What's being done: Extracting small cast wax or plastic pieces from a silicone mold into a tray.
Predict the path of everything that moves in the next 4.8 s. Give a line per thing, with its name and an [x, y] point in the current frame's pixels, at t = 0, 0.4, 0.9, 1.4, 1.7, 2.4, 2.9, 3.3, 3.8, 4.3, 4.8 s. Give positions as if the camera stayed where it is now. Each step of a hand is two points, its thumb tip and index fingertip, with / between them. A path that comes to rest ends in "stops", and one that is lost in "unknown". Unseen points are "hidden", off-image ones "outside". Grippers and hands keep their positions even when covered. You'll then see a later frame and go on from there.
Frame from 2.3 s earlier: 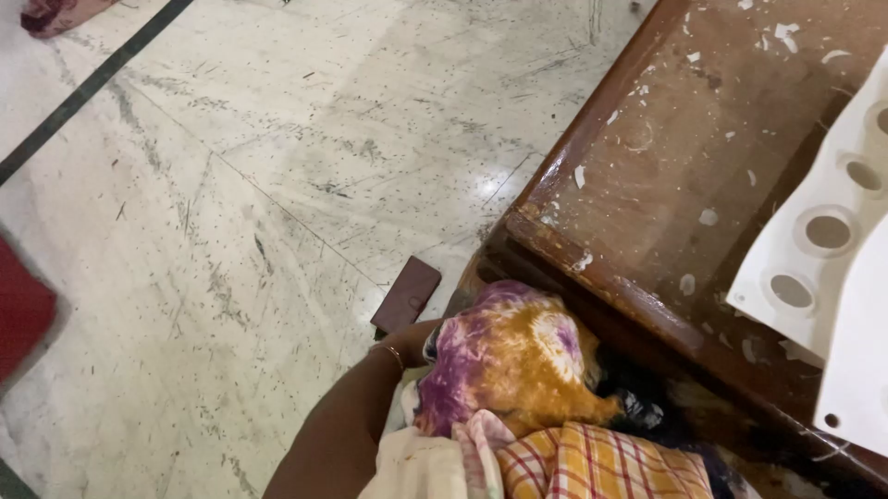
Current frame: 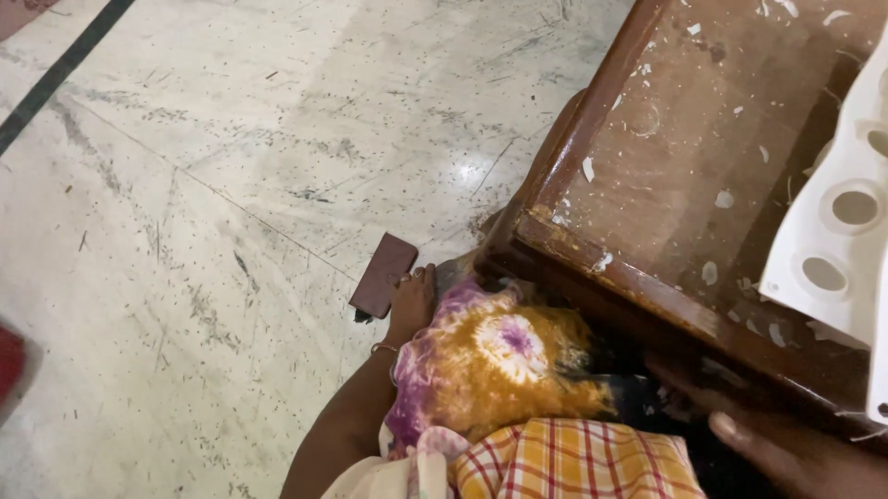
white silicone mold: [881, 347] [881, 347] [881, 347] [881, 347] [881, 347] [881, 347] [881, 347] [881, 347] [718, 187] [767, 184] [793, 164]
maroon phone wallet case: [383, 274] [373, 249] [664, 211] stops
worn wooden block: [452, 273] [459, 265] [454, 252] [441, 236] [451, 229] [437, 249] hidden hidden hidden hidden hidden
left hand: [432, 289]/[428, 263] [433, 260]/[445, 239] [444, 269]/[429, 212] [463, 259]/[415, 222] [469, 255]/[420, 208] [404, 310]/[358, 276] [353, 248]/[281, 211] [732, 83]/outside [814, 32]/outside outside outside
right hand: [785, 435]/[725, 380] [671, 418]/[660, 417] [678, 406]/[672, 404] [654, 438]/[644, 425] [633, 461]/[621, 443] [604, 455]/[584, 425] [800, 389]/[768, 380] [867, 260]/[875, 270] outside outside outside

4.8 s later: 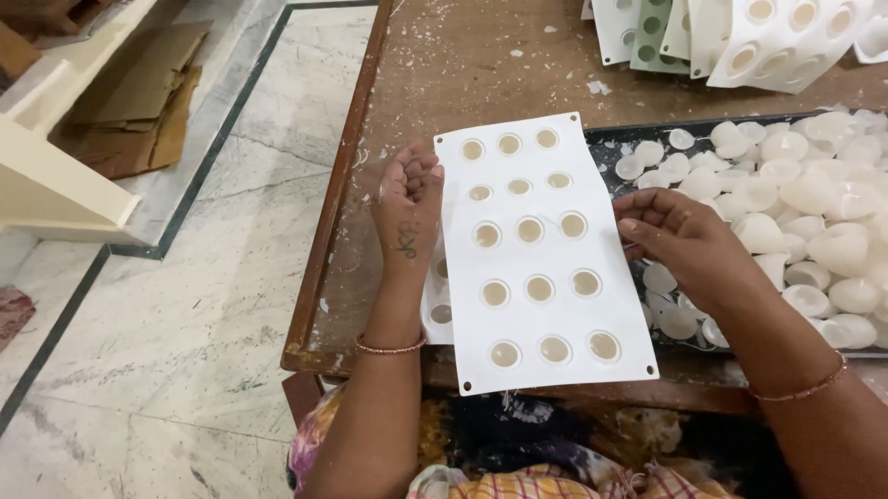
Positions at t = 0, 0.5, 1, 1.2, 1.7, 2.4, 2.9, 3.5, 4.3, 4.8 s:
white silicone mold: [533, 252] [537, 243] [543, 242] [541, 245] [545, 248] [550, 232] [561, 231] [590, 196] [579, 188] [590, 182]
left hand: [438, 171]/[417, 143] [440, 172]/[421, 142] [527, 214]/[519, 158] [531, 229]/[523, 180] [529, 227]/[525, 186] [570, 287]/[565, 191] [557, 247]/[536, 177] [601, 257]/[592, 192] [593, 257]/[599, 199] [589, 249]/[601, 215]
right hand: [622, 222]/[612, 212] [608, 232]/[600, 216] [612, 239]/[607, 212] [609, 241]/[603, 215] [601, 246]/[592, 223] [611, 236]/[597, 191] [599, 263]/[589, 257] [612, 236]/[599, 218] [613, 236]/[596, 224] [609, 240]/[597, 227]

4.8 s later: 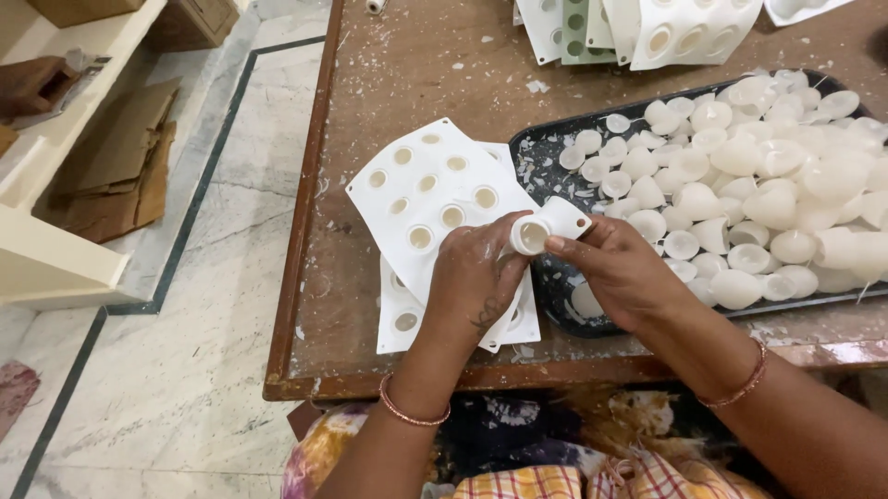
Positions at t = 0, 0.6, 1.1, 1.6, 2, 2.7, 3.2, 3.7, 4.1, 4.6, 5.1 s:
white silicone mold: [451, 205] [449, 205] [455, 202] [452, 203] [441, 202] [438, 203] [445, 205] [445, 205] [462, 190] [462, 194] [459, 198]
white wax cone piece: [531, 236] [532, 228] [545, 229] [538, 225] [537, 223] [546, 228] [672, 152] hidden hidden hidden hidden
left hand: [532, 251]/[536, 218] [531, 243]/[523, 231] [544, 244]/[538, 241] [535, 242]/[533, 235] [531, 237]/[527, 229] [532, 241]/[523, 223] [543, 246]/[519, 218] [536, 232]/[520, 208] [553, 262]/[553, 192] [558, 263]/[550, 191] [549, 257]/[541, 195]
right hand: [552, 238]/[541, 228] [560, 218]/[545, 226] [560, 214]/[543, 217] [563, 205]/[548, 224] [549, 234]/[537, 198] [541, 248]/[536, 214] [651, 169]/[657, 135] [532, 263]/[534, 260] [574, 204]/[563, 193] [562, 225]/[552, 224] [560, 230]/[548, 225]

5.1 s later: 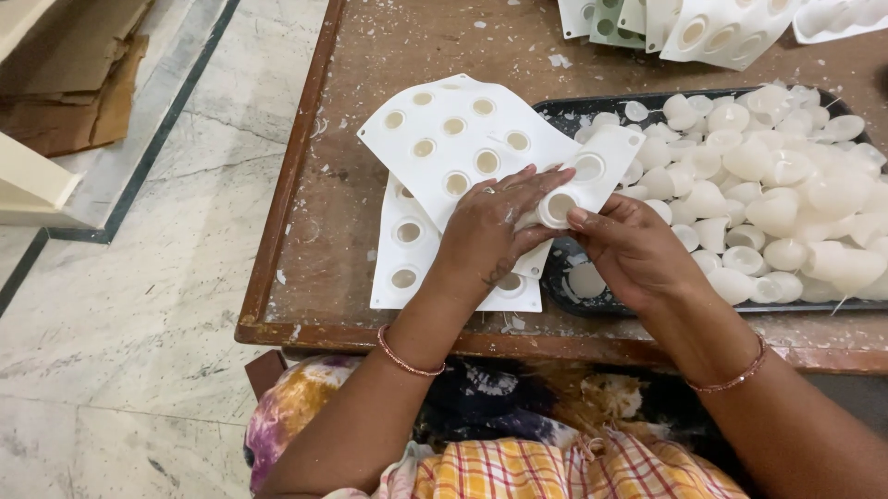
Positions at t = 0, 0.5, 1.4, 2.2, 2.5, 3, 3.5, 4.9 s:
white wax cone piece: [561, 208] [555, 199] [579, 200] hidden hidden hidden hidden hidden
white wax cone piece: hidden hidden hidden hidden [537, 225] [538, 223] [542, 215] [560, 215]
left hand: [568, 234]/[572, 169] [553, 220]/[565, 169] [548, 219]/[554, 189] [547, 195]/[551, 157] [548, 246]/[569, 179] [554, 256]/[567, 180] [559, 243]/[560, 181] [546, 241]/[554, 184]
right hand: [579, 209]/[566, 204] [580, 200]/[568, 202] [570, 221]/[578, 181] [547, 232]/[547, 230] [560, 219]/[546, 218] [564, 209]/[555, 220] [570, 206]/[557, 218] [567, 184]/[540, 186]

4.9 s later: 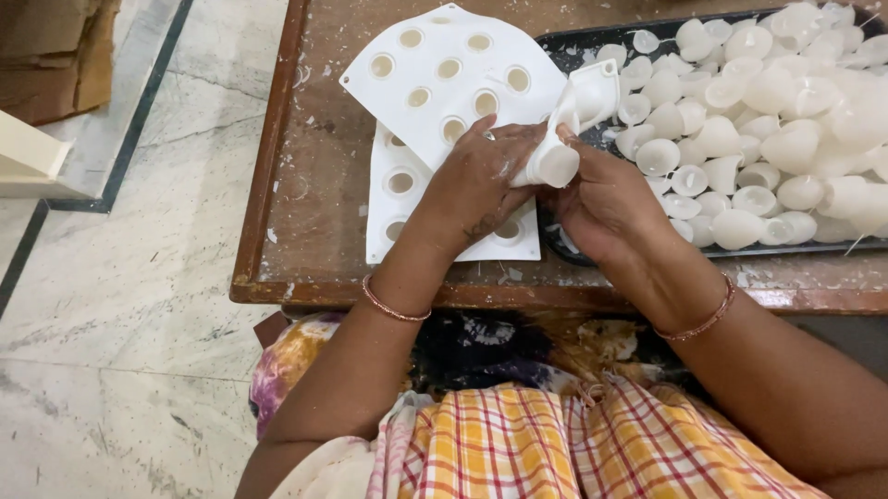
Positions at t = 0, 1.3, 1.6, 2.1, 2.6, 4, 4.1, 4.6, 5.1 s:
white silicone mold: [479, 100] [475, 104] [476, 104] [479, 102] [496, 103] [482, 88] [480, 116] stops
white wax cone piece: [558, 165] [656, 91] hidden hidden hidden hidden hidden hidden hidden
left hand: [544, 194]/[551, 131] [553, 182]/[554, 115] [555, 184]/[551, 114] [559, 188]/[548, 104] [544, 190]/[551, 127] [318, 73]/[314, 79] [321, 101]/[322, 126] [524, 201]/[524, 110] [540, 161]/[538, 114]
right hand: [565, 130]/[537, 134] [650, 104]/[651, 70] [768, 77]/[801, 48] [547, 205]/[537, 182] [588, 140]/[570, 127] [605, 121]/[607, 71] [598, 125]/[595, 88] [617, 113]/[591, 101] [580, 120]/[552, 123]

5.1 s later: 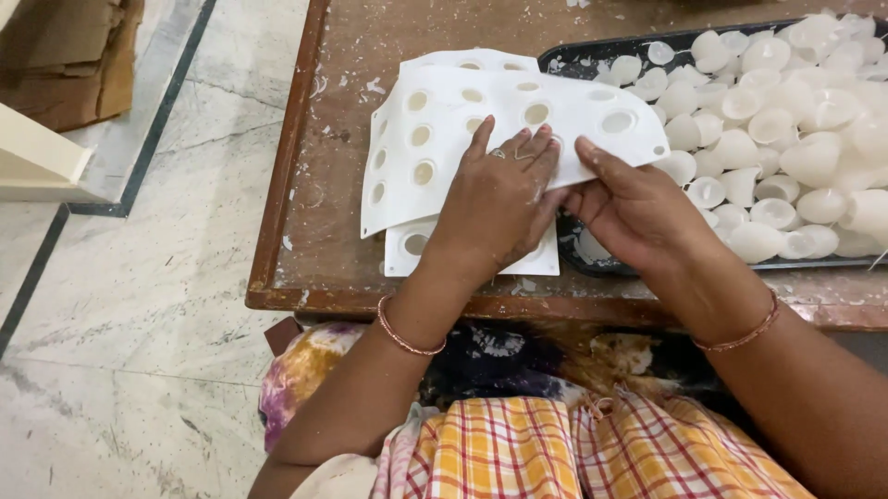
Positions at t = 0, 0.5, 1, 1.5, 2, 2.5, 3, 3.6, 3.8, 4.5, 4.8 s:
left hand: [553, 180]/[552, 134] [570, 194]/[557, 112] [568, 186]/[555, 110] [556, 189]/[558, 121] [573, 190]/[557, 105] [569, 188]/[561, 109] [563, 185]/[560, 115] [535, 176]/[553, 121] [535, 178]/[547, 131] [567, 194]/[551, 131] [564, 190]/[554, 137]
right hand: [594, 141]/[566, 142] [582, 170]/[577, 135] [580, 167]/[572, 149] [579, 157]/[568, 141] [581, 151]/[581, 129] [582, 151]/[570, 140] [581, 149]/[566, 144] [635, 128]/[685, 71] [553, 183]/[559, 116] [641, 127]/[658, 141] [607, 146]/[602, 150]

